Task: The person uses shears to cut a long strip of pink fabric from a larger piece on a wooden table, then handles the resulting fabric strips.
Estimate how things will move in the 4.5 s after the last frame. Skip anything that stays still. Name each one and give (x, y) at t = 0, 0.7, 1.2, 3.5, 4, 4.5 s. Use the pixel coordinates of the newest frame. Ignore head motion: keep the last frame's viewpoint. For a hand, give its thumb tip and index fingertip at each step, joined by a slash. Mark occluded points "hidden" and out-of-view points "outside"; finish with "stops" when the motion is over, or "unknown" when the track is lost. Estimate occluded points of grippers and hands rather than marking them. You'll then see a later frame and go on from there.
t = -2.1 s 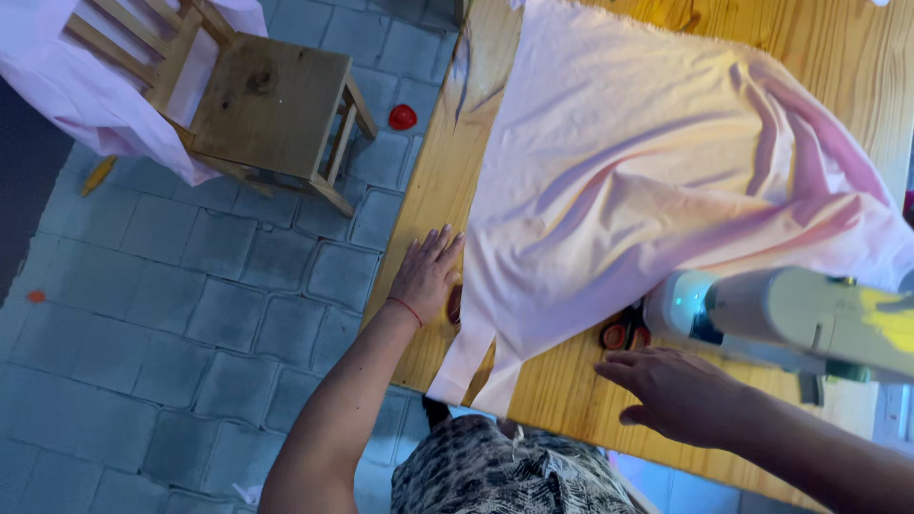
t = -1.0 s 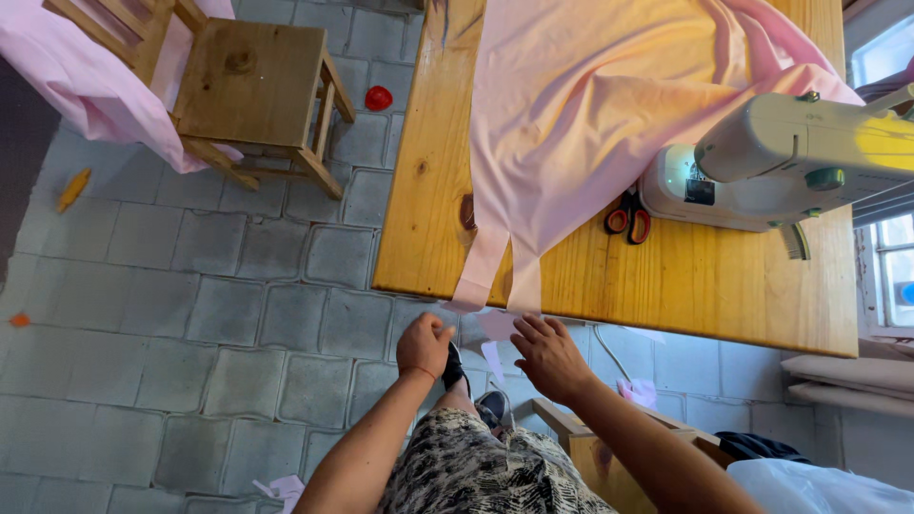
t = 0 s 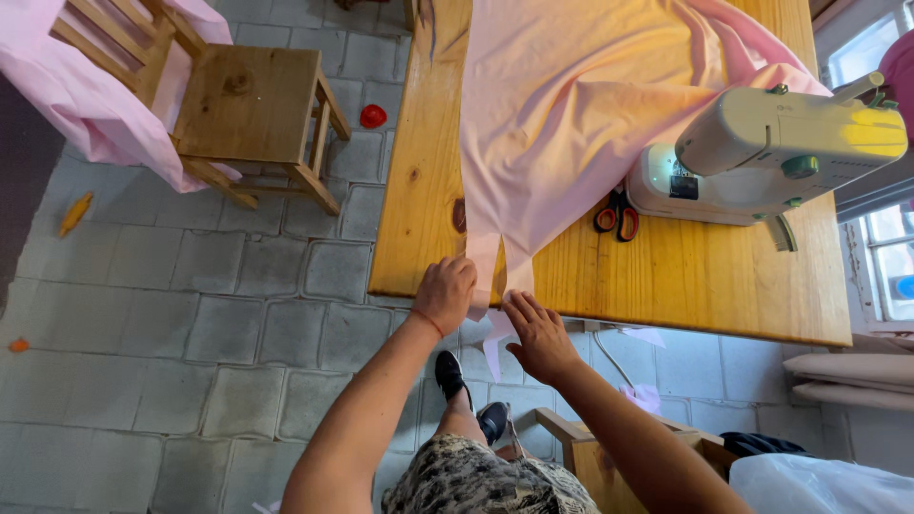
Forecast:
large pink fabric piece: (587, 86) (592, 85) (598, 92) (614, 105) (606, 63) (594, 59)
left hand: (475, 288)/(470, 284) (470, 269)/(468, 271) (470, 400)/(479, 399) (490, 8)/(490, 4) (483, 6)/outside (468, 146)/(467, 145)
right hand: (508, 349)/(504, 304) (514, 361)/(506, 326) (497, 424)/(469, 397) unknown

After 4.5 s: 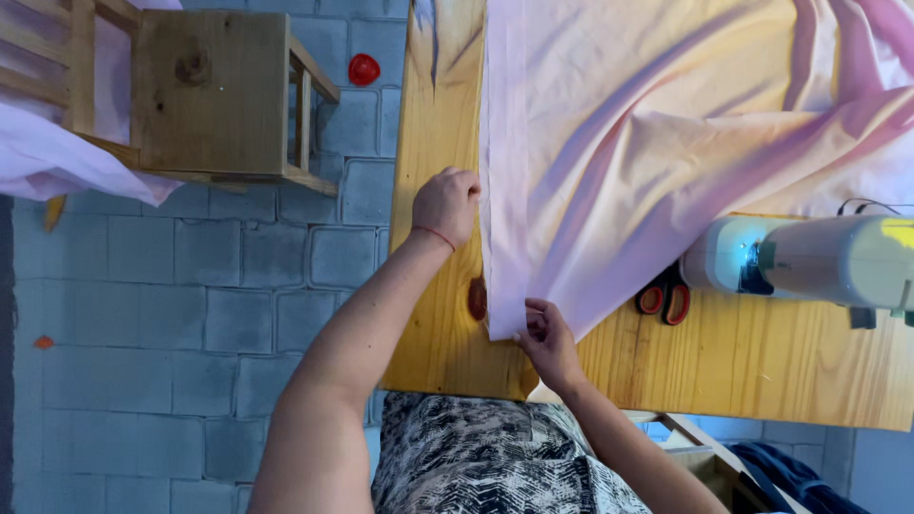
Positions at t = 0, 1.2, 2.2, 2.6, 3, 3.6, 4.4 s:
large pink fabric piece: (654, 117) (660, 135) (654, 140) (655, 142) stops
left hand: (478, 202)/(477, 202) (500, 223)/(485, 217) (484, 226)/(479, 231) (491, 226)/(478, 220) (480, 272)/(482, 244) (489, 284)/(500, 245) (520, 336)/(520, 276)

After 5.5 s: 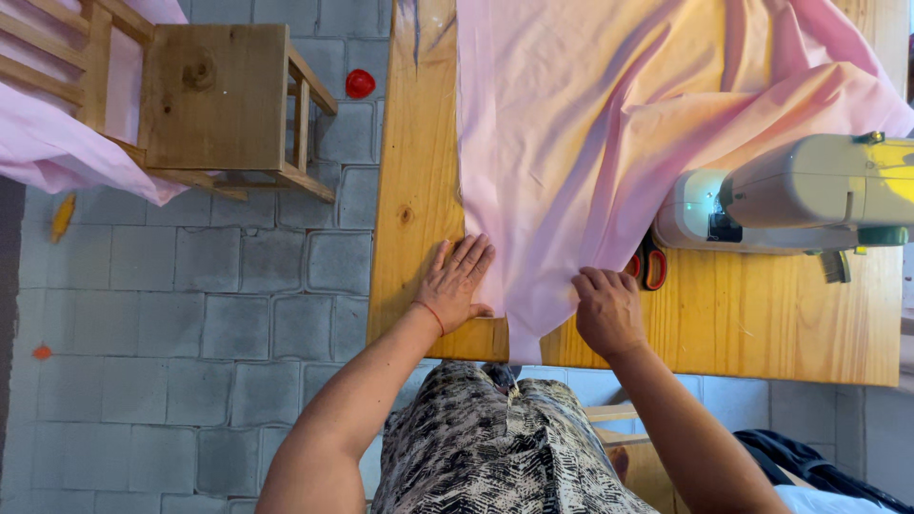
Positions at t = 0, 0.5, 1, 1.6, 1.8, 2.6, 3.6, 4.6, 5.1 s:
large pink fabric piece: (636, 103) (628, 96) (617, 87) (609, 86) stops
right hand: (580, 296)/(573, 284) (500, 174)/(508, 161) (478, 94)/(466, 83) (465, 92)/(462, 94) (462, 88)/(462, 91) (465, 87)/(462, 89) (469, 92)/(461, 93) (469, 85)/(466, 93) (477, 86)/(468, 96)

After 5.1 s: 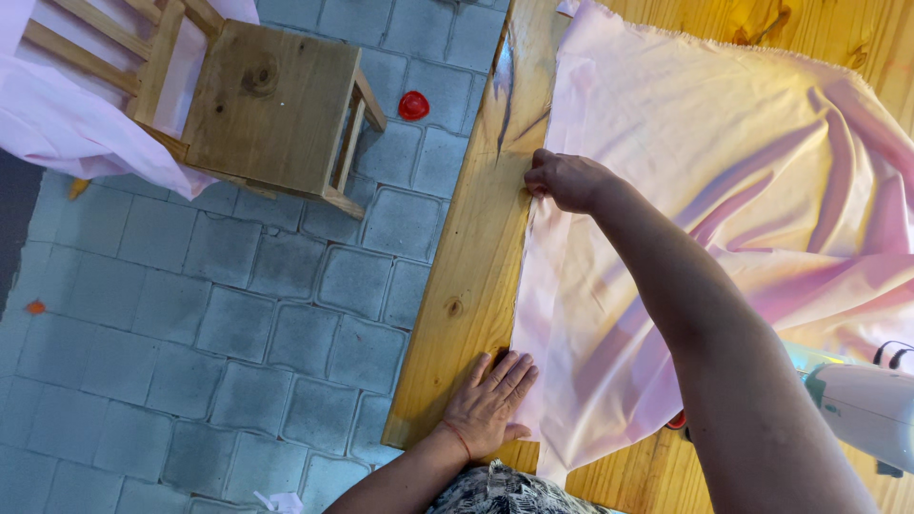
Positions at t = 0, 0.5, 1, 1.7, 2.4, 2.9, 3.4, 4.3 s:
right hand: (558, 188)/(545, 196) (544, 191)/(545, 193) (541, 196)/(544, 198) (548, 189)/(542, 198) (562, 182)/(537, 169) (528, 237)/(542, 194) (527, 217)/(539, 178) (518, 167)/(555, 119)

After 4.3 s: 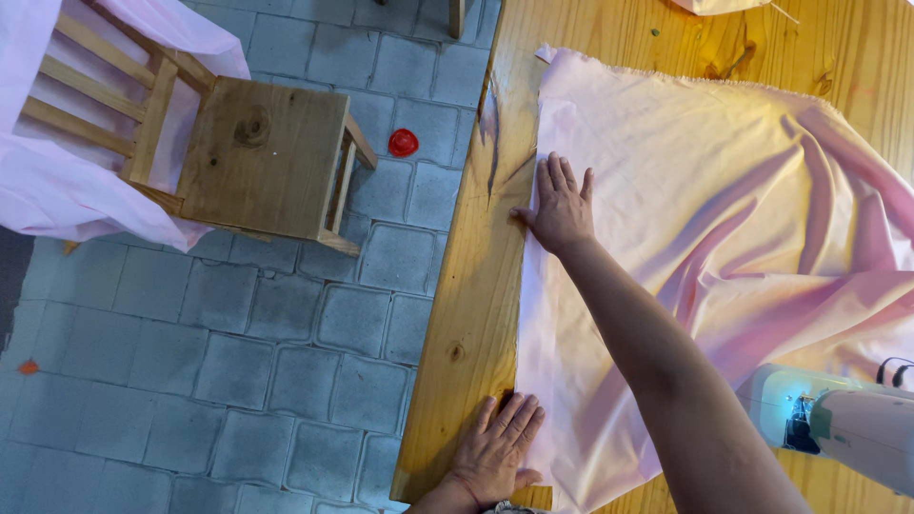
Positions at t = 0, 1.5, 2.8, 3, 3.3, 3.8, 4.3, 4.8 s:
large pink fabric piece: (694, 268) (665, 308) stops
shears with black and red handles: (696, 454) (696, 454) (711, 445) (710, 478) outside outside outside outside
left hand: (539, 477)/(543, 409) outside/(530, 501) outside/(549, 481) outside/(550, 482) outside/(551, 488) outside/(545, 485) outside/(546, 498) outside/(544, 501)
right hand: (509, 208)/(542, 160) (512, 495)/(511, 409) (696, 450)/(723, 445) (699, 496)/(725, 488) outside outside outside outside

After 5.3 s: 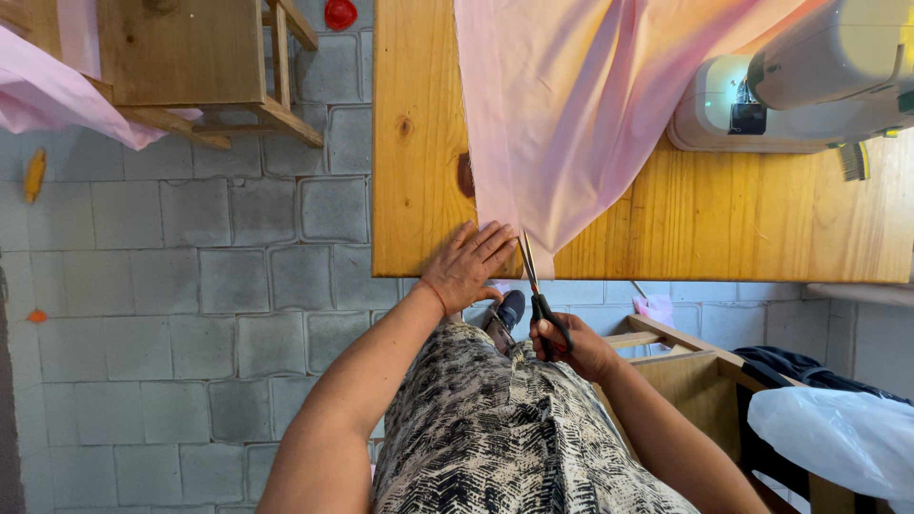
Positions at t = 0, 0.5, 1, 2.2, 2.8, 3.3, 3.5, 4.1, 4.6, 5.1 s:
shears with black and red handles: (536, 293) (528, 279) (525, 272) (522, 263) (524, 259) (523, 252) (523, 247) (522, 241) (522, 242) (519, 229)
left hand: (501, 301)/(516, 242) (498, 300)/(514, 242) (496, 296)/(512, 245) (499, 302)/(508, 253) stops
right hand: (533, 320)/(530, 332) (518, 305)/(527, 319) (512, 298)/(524, 313) (507, 290)/(521, 307) (506, 282)/(520, 300) (508, 277)/(523, 296) (507, 271)/(521, 290) (505, 264)/(519, 284) (507, 264)/(519, 284) (502, 250)/(516, 273)

